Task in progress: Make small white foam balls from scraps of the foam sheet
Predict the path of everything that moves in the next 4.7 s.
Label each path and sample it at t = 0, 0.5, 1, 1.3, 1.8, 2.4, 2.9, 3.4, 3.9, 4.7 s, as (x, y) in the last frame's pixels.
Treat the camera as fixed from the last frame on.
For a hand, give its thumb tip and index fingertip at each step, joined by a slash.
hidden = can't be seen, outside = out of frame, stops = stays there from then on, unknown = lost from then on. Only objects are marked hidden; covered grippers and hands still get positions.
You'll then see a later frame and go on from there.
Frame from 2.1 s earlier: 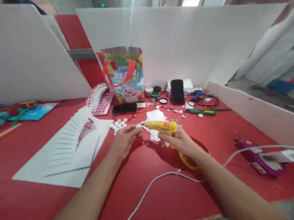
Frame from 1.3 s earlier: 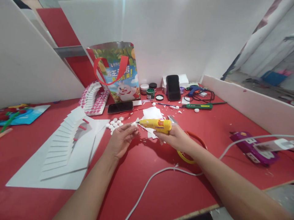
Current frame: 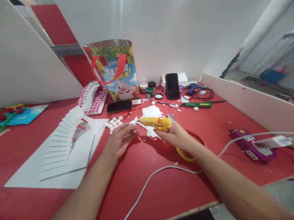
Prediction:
yellow hot glue gun: (160, 123) (170, 114) (191, 116) (201, 117) stops
small white foam ball: (133, 123) (133, 123) (134, 126) (135, 127) (137, 128) stops
left hand: (136, 125)/(133, 126) (135, 125)/(133, 126) (136, 126)/(134, 125) (138, 128)/(135, 125) (140, 129)/(138, 127) (142, 128)/(141, 126) (140, 128)/(138, 126) (141, 129)/(138, 128) (142, 129)/(138, 134) (141, 131)/(138, 128)
right hand: (154, 131)/(161, 138) (164, 121)/(170, 129) unknown

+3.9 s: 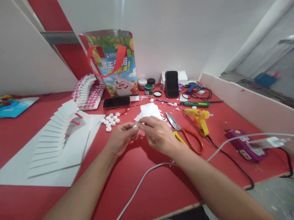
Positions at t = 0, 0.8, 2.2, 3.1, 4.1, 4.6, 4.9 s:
scissors with yellow and red handles: (178, 128) (178, 128) (178, 128) (178, 128) (161, 140) stops
left hand: (141, 127)/(136, 131) (139, 128)/(136, 125) (141, 125)/(141, 122) (137, 122)/(137, 120) (144, 128)/(140, 123) (145, 129)/(140, 125) (145, 129)/(140, 126)
right hand: (147, 130)/(135, 127) (145, 122)/(141, 124) (142, 127)/(143, 124) (182, 137)/(184, 131) (156, 149)/(161, 137) (155, 148)/(159, 140) (158, 147)/(160, 142)

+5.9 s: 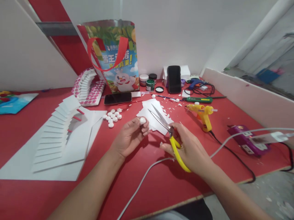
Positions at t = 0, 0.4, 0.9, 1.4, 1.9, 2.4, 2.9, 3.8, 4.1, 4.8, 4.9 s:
scissors with yellow and red handles: (171, 133) (167, 133) (166, 134) (166, 135) (166, 135) (169, 125) (162, 129) stops
small white foam ball: (143, 120) (145, 121) (148, 124) (148, 125) (149, 124) (144, 119) stops
left hand: (145, 120)/(145, 123) (147, 123)/(145, 120) (150, 126)/(146, 121) (151, 125)/(148, 121) (152, 125)/(148, 123) (145, 121)/(141, 117) (145, 122)/(142, 118) (147, 123)/(144, 119) (146, 123)/(144, 117) (143, 121)/(141, 117) (143, 122)/(141, 117)
right hand: (161, 142)/(169, 130) (159, 144)/(166, 130) (157, 145)/(165, 132) (158, 145)/(165, 136) (160, 143)/(165, 134) (158, 138)/(166, 123) (151, 143)/(160, 128) (153, 141)/(160, 131) (155, 137)/(162, 130) (153, 145)/(160, 125) (153, 145)/(160, 126)

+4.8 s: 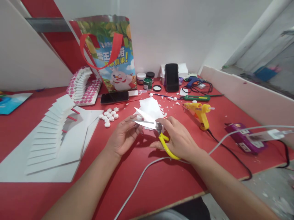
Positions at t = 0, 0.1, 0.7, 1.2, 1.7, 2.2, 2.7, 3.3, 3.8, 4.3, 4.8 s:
scissors with yellow and red handles: (159, 128) (159, 128) (159, 129) (158, 129) (158, 130) (158, 130) (165, 123) (158, 128) stops
left hand: (139, 120)/(137, 116) (139, 121)/(138, 116) (139, 123)/(137, 117) (139, 123)/(137, 118) (139, 121)/(137, 118) (139, 121)/(138, 119) (141, 121)/(139, 116) (144, 123)/(140, 117) stops
right hand: (150, 144)/(157, 124) (149, 145)/(156, 125) (150, 144)/(156, 126) (150, 145)/(157, 128) (150, 144)/(157, 129) (151, 142)/(157, 129) (153, 135)/(160, 120) (149, 142)/(156, 124) stops

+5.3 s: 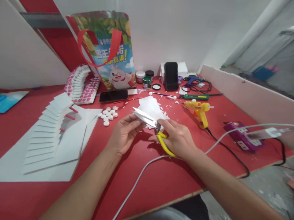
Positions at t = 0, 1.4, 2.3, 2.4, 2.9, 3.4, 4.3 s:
scissors with yellow and red handles: (158, 127) (159, 125) (158, 127) (159, 127) (165, 121) (172, 112) (159, 127)
right hand: (150, 137)/(157, 125) (149, 139)/(156, 120) (150, 140)/(156, 124) (150, 140)/(156, 124) (156, 126)/(162, 120) (165, 121)/(171, 112) (151, 139)/(156, 123)

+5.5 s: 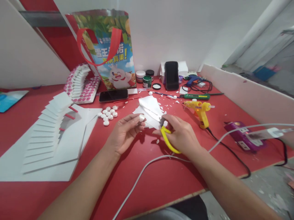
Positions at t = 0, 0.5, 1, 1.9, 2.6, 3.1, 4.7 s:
scissors with yellow and red handles: (162, 123) (179, 113) (176, 113) (176, 113) (176, 113) (176, 113) hidden
small white foam ball: (142, 117) (143, 118) (132, 121) (131, 119) (128, 118) (96, 121) (100, 121)
left hand: (142, 119)/(141, 116) (142, 121)/(141, 115) (132, 119)/(133, 121) (131, 120)/(134, 107) (127, 118)/(132, 112) (97, 120)/(98, 120) (153, 130)/(154, 120)
right hand: (158, 127)/(162, 119) (179, 118)/(182, 111) (175, 116)/(178, 114) stops

